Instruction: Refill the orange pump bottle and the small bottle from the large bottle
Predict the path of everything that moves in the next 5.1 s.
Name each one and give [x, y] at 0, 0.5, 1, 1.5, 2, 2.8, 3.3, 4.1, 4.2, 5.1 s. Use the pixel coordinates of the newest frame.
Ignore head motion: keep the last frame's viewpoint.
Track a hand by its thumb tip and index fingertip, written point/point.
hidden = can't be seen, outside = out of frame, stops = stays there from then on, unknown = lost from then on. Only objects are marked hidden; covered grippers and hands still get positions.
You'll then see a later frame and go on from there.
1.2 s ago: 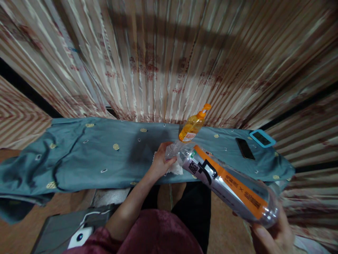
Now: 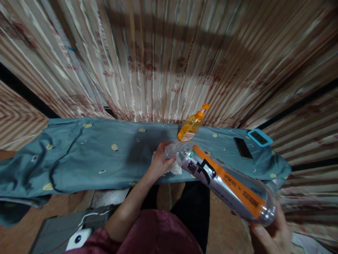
right hand: [246, 214]/[258, 188] [246, 215]/[258, 188] [246, 215]/[257, 188] [246, 213]/[257, 187] [246, 214]/[257, 187] [243, 215]/[256, 188] [245, 216]/[257, 188] [245, 214]/[257, 188] [245, 215]/[257, 188] [235, 213]/[257, 181]

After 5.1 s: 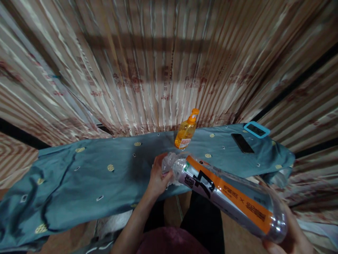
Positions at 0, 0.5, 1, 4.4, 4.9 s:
right hand: [245, 228]/[261, 183] [254, 233]/[263, 193] [261, 234]/[264, 192] unknown

